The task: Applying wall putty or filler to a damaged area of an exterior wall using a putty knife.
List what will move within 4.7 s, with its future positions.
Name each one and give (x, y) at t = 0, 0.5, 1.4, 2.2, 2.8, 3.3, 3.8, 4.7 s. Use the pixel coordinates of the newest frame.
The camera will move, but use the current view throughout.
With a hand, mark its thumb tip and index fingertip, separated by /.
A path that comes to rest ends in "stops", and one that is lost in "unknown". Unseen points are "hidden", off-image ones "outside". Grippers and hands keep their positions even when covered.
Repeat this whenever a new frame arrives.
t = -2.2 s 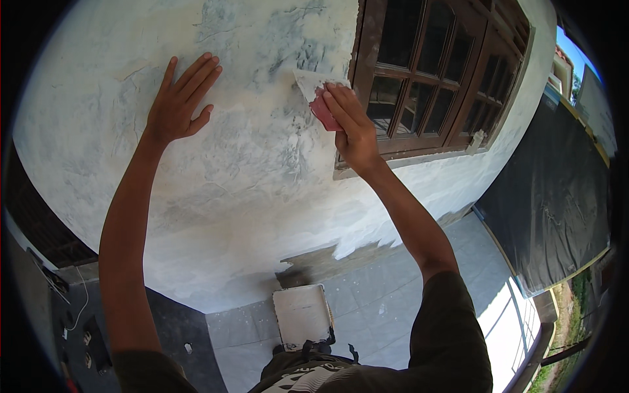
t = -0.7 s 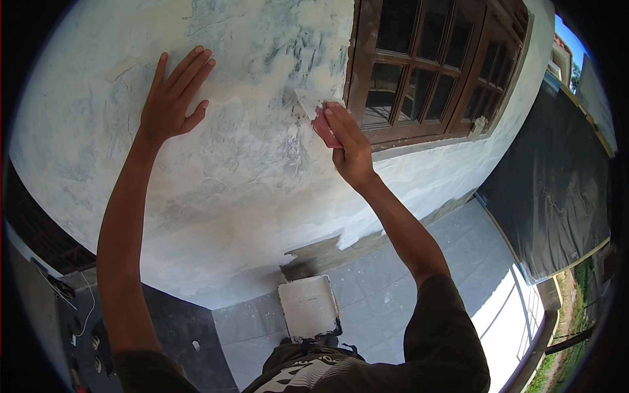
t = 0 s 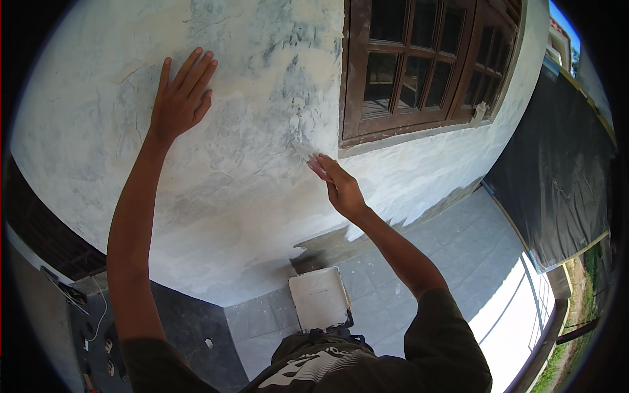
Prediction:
red putty scraper: (311, 159) (297, 112) (313, 216) (317, 79) (304, 84) (316, 120) (278, 157) (297, 191)
left hand: (205, 90)/(214, 60) (237, 124)/(238, 93) (233, 124)/(237, 94) unknown
right hand: (329, 177)/(320, 157) (313, 127)/(299, 103) (319, 228)/(317, 214) (320, 102)/(314, 78) (308, 111)/(295, 83) (329, 146)/(320, 123) (291, 172)/(270, 155) (310, 206)/(297, 190)

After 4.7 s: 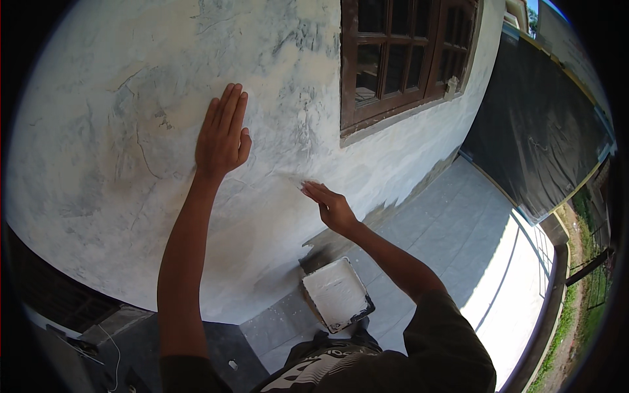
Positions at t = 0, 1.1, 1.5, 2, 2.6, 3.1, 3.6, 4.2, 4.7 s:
red putty scraper: (305, 187) (300, 77) (300, 173) (272, 109) (283, 106) (314, 123) (272, 190) (289, 171) (332, 105)
left hand: (241, 129)/(242, 93) (244, 127)/(246, 92) (235, 129)/(238, 94) (233, 129)/(233, 93) (228, 133)/(229, 97) stops
right hand: (319, 199)/(305, 185) (307, 100)/(296, 75) (314, 186)/(300, 173) (284, 133)/(271, 109) (292, 130)/(277, 108) (322, 153)/(316, 132) (283, 202)/(265, 188) (302, 185)/(287, 172) (333, 130)/(334, 111)

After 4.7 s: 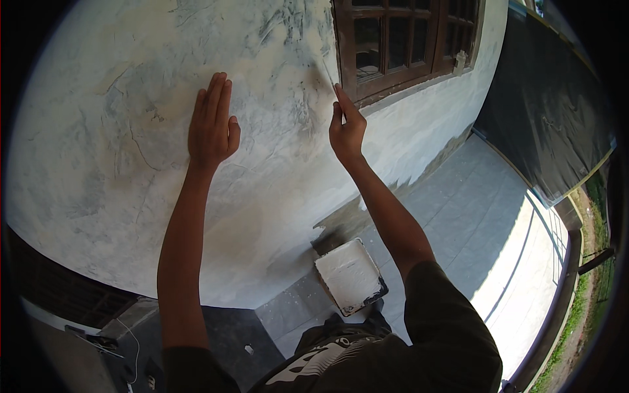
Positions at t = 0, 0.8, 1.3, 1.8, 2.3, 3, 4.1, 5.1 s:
red putty scraper: (332, 83) (316, 101) (284, 202) (295, 83) (326, 116) (304, 219) (295, 156) (326, 115)
left hand: (229, 117)/(228, 80) (222, 121)/(222, 85) (245, 115)/(248, 79) unknown
right hand: (335, 108)/(334, 88) (318, 123)/(314, 99) (292, 216)/(286, 201) (304, 104)/(297, 81) (328, 143)/(327, 124) (315, 229)/(306, 216) (312, 165)/(295, 148) (332, 140)/(330, 121)

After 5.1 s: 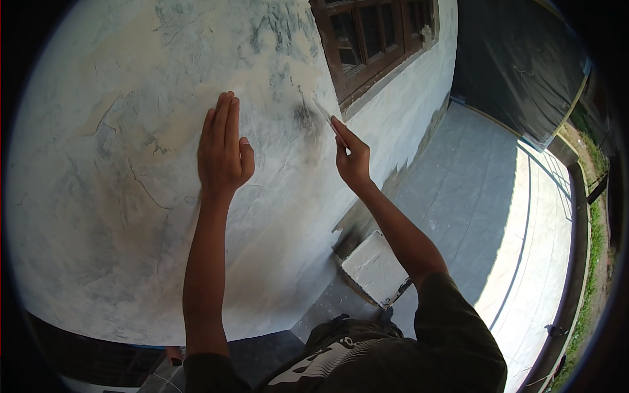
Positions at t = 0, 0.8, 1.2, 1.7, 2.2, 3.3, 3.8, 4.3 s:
red putty scraper: (326, 116) (323, 140) (298, 192) (326, 77) (298, 166) (328, 91) (303, 179) (310, 92)
right hand: (338, 139)/(332, 121) (336, 163)/(324, 143) (313, 205)/(298, 189) (337, 101)/(333, 84) (321, 175)/(304, 162) (334, 113)/(329, 88) (318, 188)/(303, 171) (319, 115)/(315, 85)

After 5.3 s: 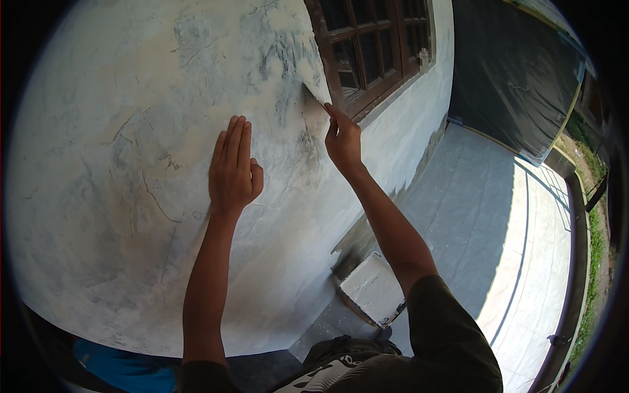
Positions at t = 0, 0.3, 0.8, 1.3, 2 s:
red putty scraper: (320, 100) (297, 155) (303, 135) (323, 165) (302, 192)
right hand: (331, 122)/(326, 107) (316, 169)/(306, 153) (307, 157)/(306, 131) (334, 185)/(328, 167) (319, 200)/(308, 186)

